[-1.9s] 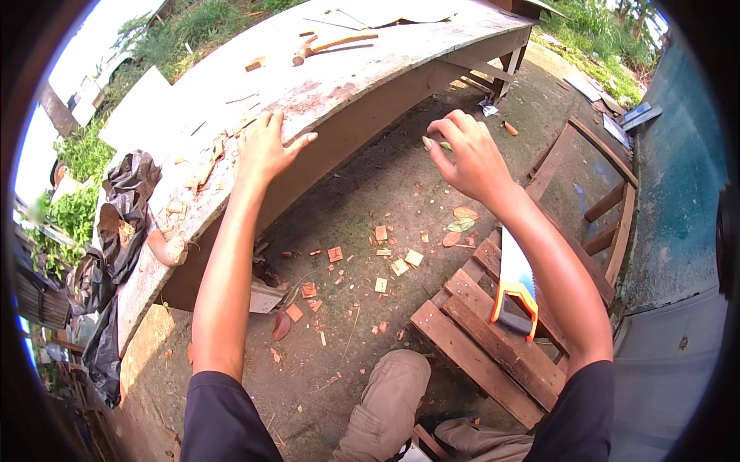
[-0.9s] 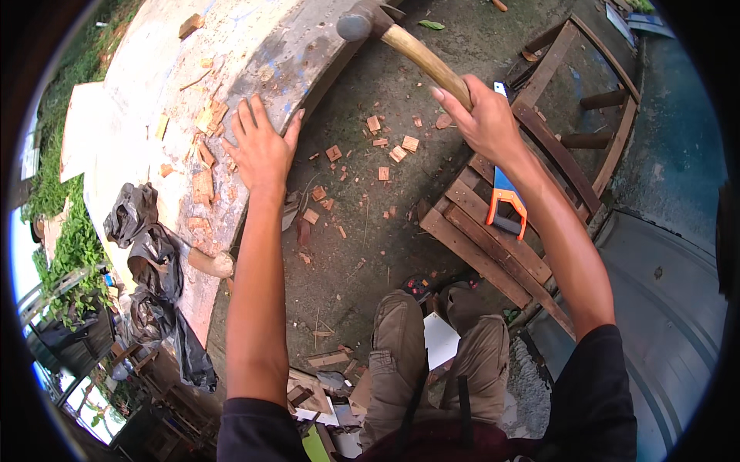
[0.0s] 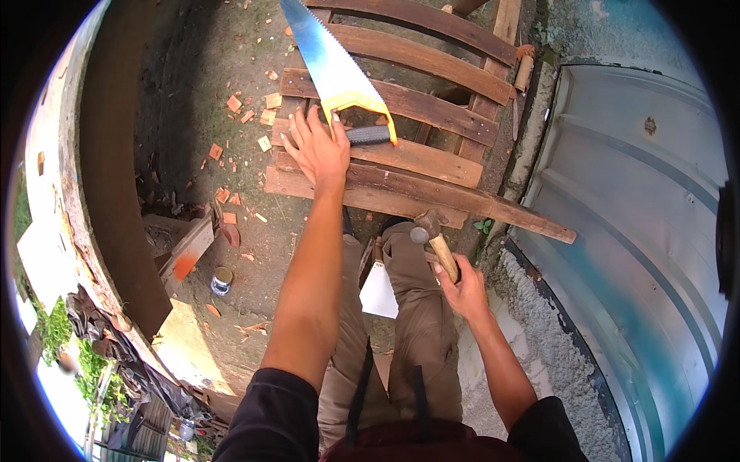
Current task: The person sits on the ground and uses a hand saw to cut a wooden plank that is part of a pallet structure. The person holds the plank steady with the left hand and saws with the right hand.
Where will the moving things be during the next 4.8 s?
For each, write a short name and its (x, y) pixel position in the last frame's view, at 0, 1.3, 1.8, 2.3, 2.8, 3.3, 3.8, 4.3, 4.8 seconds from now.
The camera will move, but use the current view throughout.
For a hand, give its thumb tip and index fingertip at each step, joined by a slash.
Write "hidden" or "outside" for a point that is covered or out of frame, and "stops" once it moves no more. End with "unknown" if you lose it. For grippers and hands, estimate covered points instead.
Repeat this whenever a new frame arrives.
claw hammer with wooden handle: (438, 245) (476, 234) (464, 241) (452, 229) (451, 260) (424, 236) (434, 226) (384, 212) (376, 224)
left hand: (334, 118)/(310, 108) (329, 124)/(313, 118) (330, 126)/(314, 120) (328, 125)/(317, 116) (331, 126)/(319, 119) (330, 126)/(322, 118) (329, 127)/(324, 118) (307, 125)/(302, 104) (304, 129)/(297, 106)
right hand: (439, 267)/(447, 259) (457, 264)/(458, 261) (449, 257)/(452, 244) (440, 243)/(439, 242) (428, 257)/(431, 248) (416, 256)/(423, 253) (421, 244)/(425, 229) (387, 235)/(395, 226) (386, 241)/(395, 233)

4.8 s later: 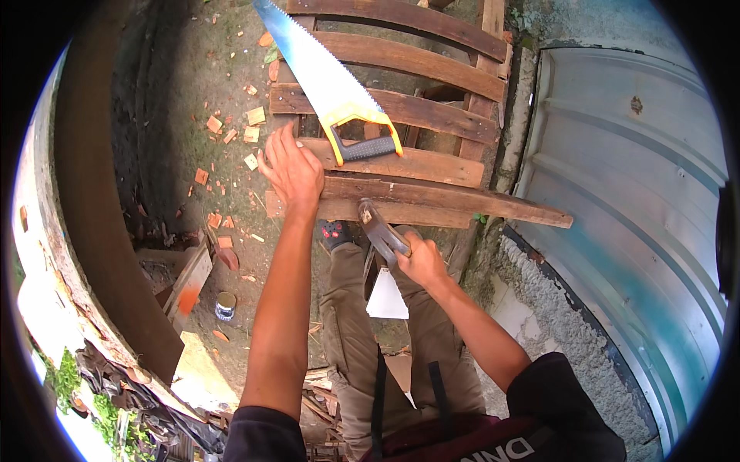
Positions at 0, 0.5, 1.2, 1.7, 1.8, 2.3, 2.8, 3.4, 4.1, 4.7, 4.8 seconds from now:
hand saw with orange handle: (330, 87) (330, 87) (330, 87) (325, 82) (324, 79) (331, 83) (518, 250) (517, 270) (515, 181) (507, 219) (507, 194)
claw hammer with wooden handle: (386, 236) (416, 236) (313, 226) (53, 243) (55, 249) (50, 242) stops
left hand: (300, 147)/(289, 124) (303, 164)/(290, 146) (272, 219)/(288, 202) (64, 315)/(67, 278) (62, 310)/(82, 280) (204, 222)/(222, 216) (430, 195)/(421, 176) (442, 168)/(431, 146) (440, 180)/(432, 152) stops
right hand: (398, 250)/(405, 241) (413, 258)/(416, 254) (337, 243)/(337, 218) (362, 143)/(366, 124) (357, 142)/(363, 125) (346, 162)/(362, 136) (493, 304)/(494, 305) (495, 316)/(493, 321) (498, 203)/(490, 215) (489, 268)/(484, 275) (485, 242)/(480, 251)

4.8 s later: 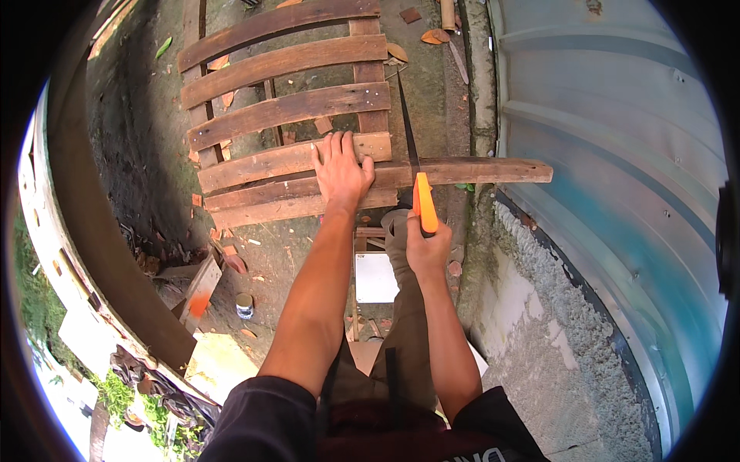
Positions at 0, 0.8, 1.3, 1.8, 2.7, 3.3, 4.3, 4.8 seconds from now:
hand saw with orange handle: (415, 159) (415, 186) (415, 199) (417, 273) (412, 243) (414, 263) (420, 222) (423, 244)
left hand: (364, 159)/(346, 134) (364, 148)/(342, 134) (362, 128)/(337, 117) (361, 124)/(338, 114) (350, 130)/(328, 118) (351, 129)/(332, 112) (393, 163)/(366, 144) (398, 164)/(372, 144)
right hand: (412, 219)/(411, 230) (408, 247)/(410, 251) (409, 218)/(410, 225) (412, 287)/(412, 288) (407, 249)/(408, 248) (406, 276)/(407, 273) (405, 246)/(409, 243) (415, 262)/(418, 260)

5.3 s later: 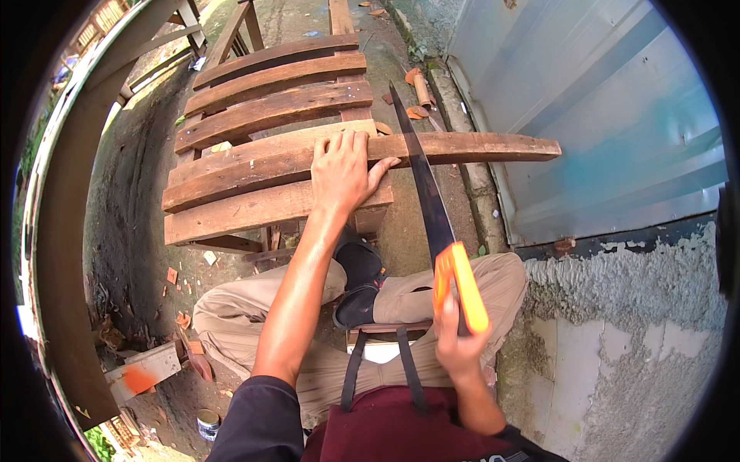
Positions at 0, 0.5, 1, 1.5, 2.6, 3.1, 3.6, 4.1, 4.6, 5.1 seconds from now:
hand saw with orange handle: (437, 219) (439, 264) (440, 276) (430, 247) (422, 217) (416, 160) (413, 138) (416, 142) (421, 190) (420, 257)
right hand: (439, 308)/(440, 297) (439, 346)/(443, 336) (438, 360)/(444, 348) (432, 328)/(437, 320) (421, 301)/(426, 317) (416, 242)/(417, 258) (409, 217)/(410, 231) (415, 224)/(418, 243) (421, 271)/(425, 287) (418, 328)/(421, 336)

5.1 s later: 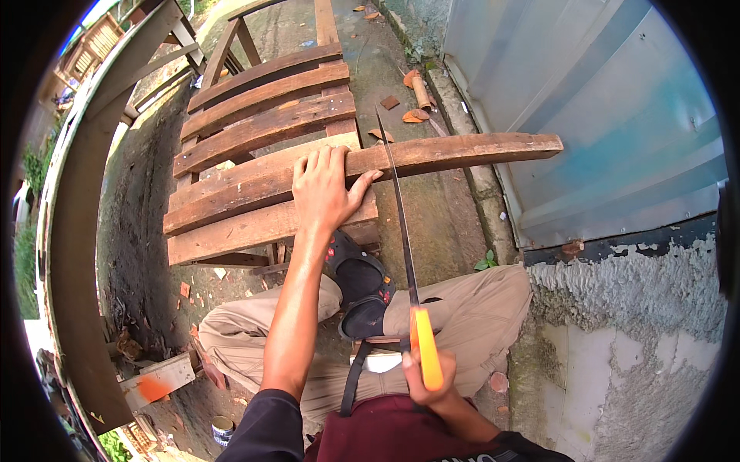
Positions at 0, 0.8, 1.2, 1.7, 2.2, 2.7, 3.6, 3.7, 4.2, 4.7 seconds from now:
hand saw with orange handle: (410, 271) (403, 174) (428, 296) (435, 307) (426, 277) (410, 211) (412, 231) (414, 234) (418, 241) (417, 225)
left hand: (376, 173)/(343, 149) (380, 161)/(347, 140) (374, 156)/(344, 135) (376, 166)/(348, 144) (377, 170)/(349, 146) (377, 172)/(348, 148) (379, 176)/(348, 149) (379, 172)/(349, 147) (377, 156)/(348, 135) (379, 154)/(348, 133)
right hand: (408, 344)/(411, 352) (400, 240)/(405, 245) (427, 356)/(428, 355) (436, 373)/(434, 370) (426, 354)/(425, 358) (413, 289)/(415, 300) (412, 314)/(421, 324) (407, 312)/(415, 321) (418, 312)/(418, 314) (417, 280)/(419, 283)

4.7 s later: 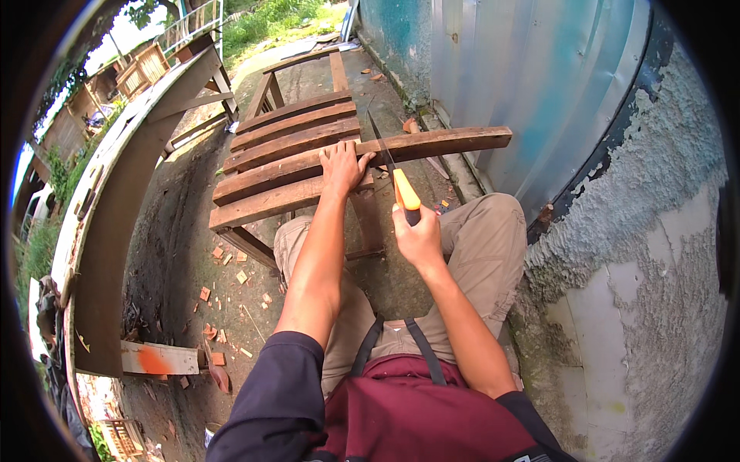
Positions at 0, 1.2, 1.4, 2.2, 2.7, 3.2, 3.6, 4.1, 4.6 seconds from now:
hand saw with orange handle: (392, 169) (392, 179) (407, 230) (411, 253) (411, 257) (423, 273) (439, 281) (453, 282) (410, 225)
left hand: (373, 153)/(351, 143) (367, 156)/(349, 140) (366, 158)/(349, 142) (363, 158)/(346, 140) (300, 178)/(313, 178) (317, 189)/(325, 189) (340, 212)/(343, 220) (385, 180)/(369, 161) (379, 183)/(365, 162)
right hand: (397, 209)/(401, 220) (399, 222)/(403, 235) (410, 277)/(415, 287) (420, 310)/(424, 318) (415, 309)/(419, 316) (433, 336)/(437, 342) (447, 353)/(449, 364) (452, 379)/(452, 382) (416, 276)/(416, 288)

